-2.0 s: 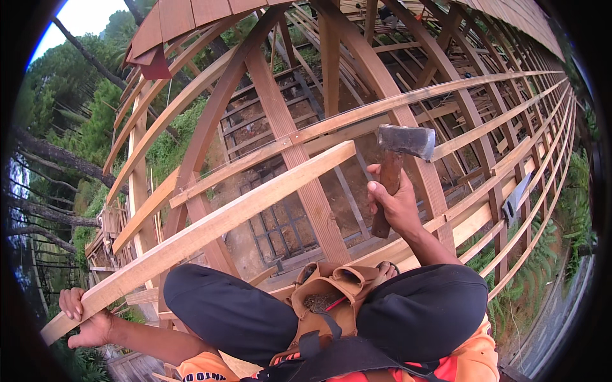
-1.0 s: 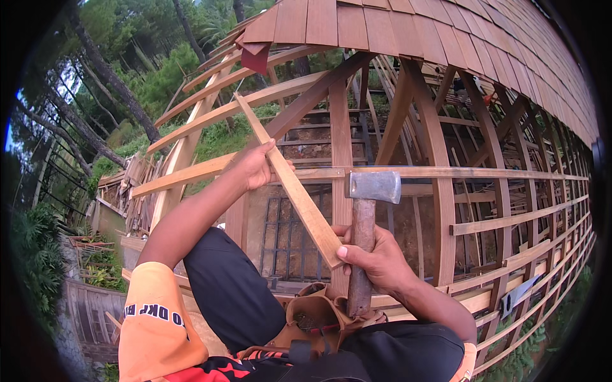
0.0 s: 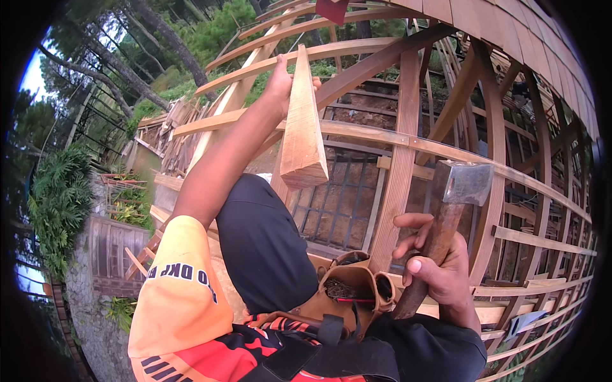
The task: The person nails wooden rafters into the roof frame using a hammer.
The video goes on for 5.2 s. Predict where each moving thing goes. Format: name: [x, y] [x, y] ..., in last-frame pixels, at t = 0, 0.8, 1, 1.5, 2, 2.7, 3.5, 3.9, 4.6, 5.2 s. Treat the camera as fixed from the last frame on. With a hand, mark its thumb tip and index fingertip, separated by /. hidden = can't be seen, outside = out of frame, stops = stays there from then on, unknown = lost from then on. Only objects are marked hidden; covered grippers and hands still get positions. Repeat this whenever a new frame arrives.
hatchet hammer with wooden handle: [447, 218] [444, 220] [450, 221] [501, 237] [487, 254] [493, 242] [500, 242] [499, 241] [501, 247] [490, 240]
light wooden batten: [302, 105] [288, 101] [303, 100] [399, 133] [401, 222] [391, 213] [380, 205] [373, 203] [376, 202] [396, 205]
left hand: [279, 55]/[315, 76] [267, 53]/[310, 74] [287, 57]/[316, 79] [377, 109]/[380, 116] [398, 213]/[397, 214] [409, 209]/[409, 216] [333, 303]/[333, 300] [339, 303]/[336, 301] [368, 304]/[369, 295] [445, 209]/[449, 208]
right hand: [410, 261]/[415, 248] [409, 260]/[413, 242] [414, 260]/[415, 240] [468, 238]/[484, 231] [482, 241]/[481, 243] [484, 234]/[486, 236] [488, 234]/[490, 236] [488, 232]/[489, 235] [491, 237]/[493, 237] [481, 233]/[481, 237]

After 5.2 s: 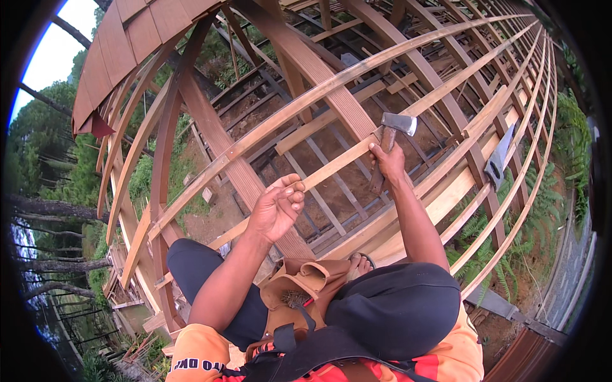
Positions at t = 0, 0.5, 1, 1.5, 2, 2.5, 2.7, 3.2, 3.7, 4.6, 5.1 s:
hatchet hammer with wooden handle: [388, 140] [388, 137] [401, 141] [398, 145] [398, 158] [387, 173] [388, 173] [389, 172] [389, 170] [453, 162] [432, 157]
light wooden batten: [277, 202] [296, 190] [307, 186] [300, 191] [301, 189] [297, 194] [296, 195] [298, 194] [296, 192] [292, 197] [296, 198]
small metal nail: [295, 182] [366, 136] [376, 135] stops
left hand: [292, 184]/[297, 177] [365, 138]/[364, 135] [371, 141]/[369, 137] [374, 142]/[371, 140] [371, 145]/[368, 135] [368, 159]/[372, 133] [368, 158]/[373, 134] [367, 156]/[374, 134] [367, 151]/[374, 134] [368, 156]/[373, 135] [369, 158]/[374, 135]
right hand: [373, 145]/[378, 146] [372, 144]/[378, 144] [397, 160]/[405, 145] [393, 164]/[403, 141] [389, 174]/[393, 164] [383, 175]/[381, 174] [383, 175]/[382, 174] [383, 176]/[384, 174] [383, 177]/[384, 176] [408, 157]/[423, 137] [398, 164]/[409, 148]

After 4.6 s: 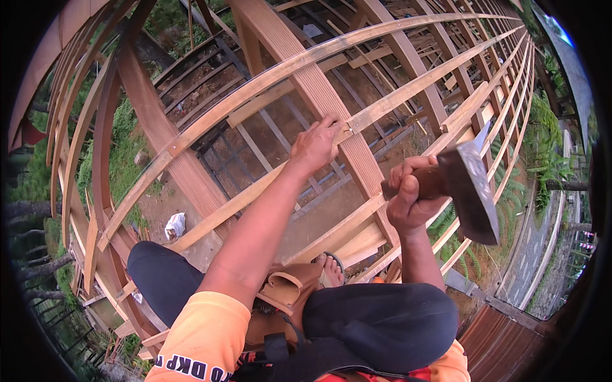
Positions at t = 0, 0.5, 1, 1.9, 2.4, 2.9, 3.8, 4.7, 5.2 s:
hatchet hammer with wooden handle: [447, 183] [418, 166] [368, 168] [365, 140] [374, 130] [381, 133] [355, 141] [389, 151] [372, 160]
light wooden batten: [247, 196] [252, 196] [241, 203] [237, 203] [191, 243] [210, 234] [256, 214] [257, 195] [253, 194]
left hand: [336, 149]/[343, 125] [337, 150]/[345, 125] [278, 138]/[277, 114] [137, 286]/[146, 274] [144, 281]/[150, 272] [145, 284]/[152, 273] [145, 295]/[156, 290] [285, 180]/[278, 175] [284, 180]/[275, 173]
right hand: [394, 170]/[414, 146] [377, 169]/[391, 151] [363, 185]/[371, 173] [366, 149]/[369, 134] [373, 143]/[377, 128] [377, 147]/[383, 130] [356, 157]/[364, 140] [376, 168]/[385, 154] [366, 176]/[376, 160]

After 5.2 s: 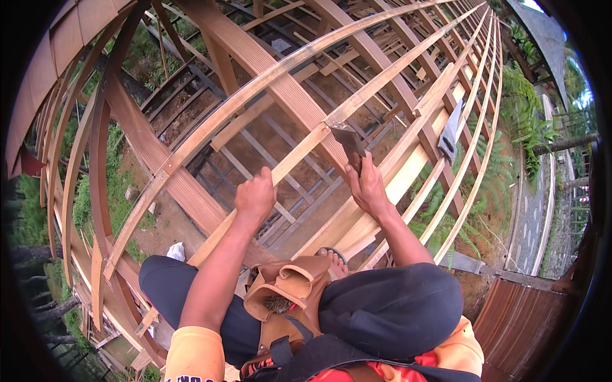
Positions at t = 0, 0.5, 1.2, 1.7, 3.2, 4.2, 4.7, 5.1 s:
hatchet hammer with wooden handle: [352, 151] [470, 158] [351, 141] [362, 145] [433, 165] [565, 213] [576, 173] [334, 165]
light wooden batten: [247, 204] [243, 204] [253, 203] [252, 203] [245, 207] [236, 211] [239, 209] [247, 204]
right hand: [349, 166]/[356, 150] [420, 160]/[442, 120] [354, 162]/[364, 146] [364, 166]/[372, 151] [383, 173]/[386, 151] [504, 151]/[492, 128] [562, 157]/[552, 129] [324, 194]/[330, 200]

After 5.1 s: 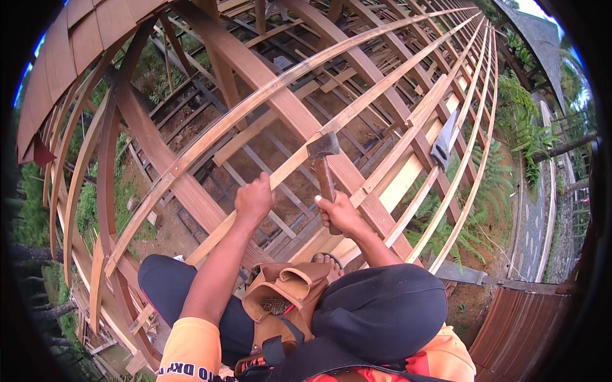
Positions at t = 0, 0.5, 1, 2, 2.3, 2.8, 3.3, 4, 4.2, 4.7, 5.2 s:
hatchet hammer with wooden handle: [324, 170] [298, 131] [321, 148] [185, 135] [173, 187] [194, 205] [194, 201] [120, 303] [111, 303] [117, 332] [121, 350]
light wooden batten: [243, 209] [217, 234] [221, 252] [206, 241] [203, 259] [209, 268] [204, 266] [179, 272] [180, 270] [180, 271] [174, 276]
left hand: [271, 191]/[261, 185] [269, 192]/[258, 186] [280, 192]/[274, 191] [143, 304]/[160, 295] [145, 315]/[161, 305] [148, 321]/[163, 313] [146, 315]/[161, 307] [145, 297]/[164, 293] stops
right hand: [316, 198]/[321, 204] [292, 158]/[294, 157] [301, 160]/[304, 159] [209, 155]/[214, 143] [189, 199]/[194, 183] [208, 195]/[195, 190] [208, 192]/[195, 186] [132, 304]/[124, 294] [121, 304]/[115, 294] [125, 325]/[115, 321] [127, 344]/[118, 342]

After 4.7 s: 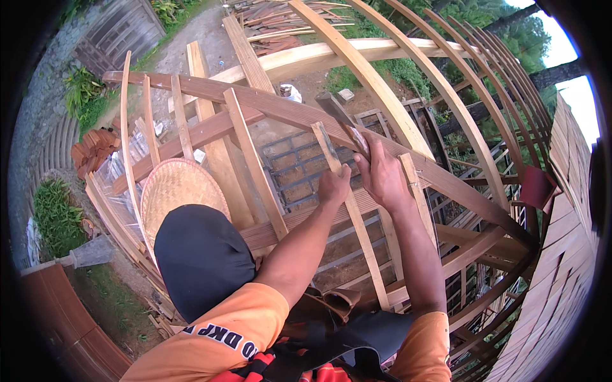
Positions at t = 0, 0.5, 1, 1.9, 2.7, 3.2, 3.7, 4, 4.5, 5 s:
hatchet hammer with wooden handle: [348, 124] [322, 109] [356, 90] [265, 177] [306, 125] [336, 126] [334, 130] [429, 86] [377, 99] [325, 142]
left hand: [349, 165]/[338, 177] [350, 167]/[340, 175] [352, 169]/[344, 179] [352, 170]/[341, 171] [352, 165]/[346, 165] [358, 170]/[349, 186] unknown
right hand: [358, 158]/[366, 137] [334, 142]/[338, 118] [332, 135]/[341, 109] [303, 190]/[281, 169] [315, 160]/[310, 150] [353, 149]/[359, 133] [344, 154]/[351, 143] [365, 109]/[385, 103] [354, 125]/[365, 105] [343, 172]/[330, 144]

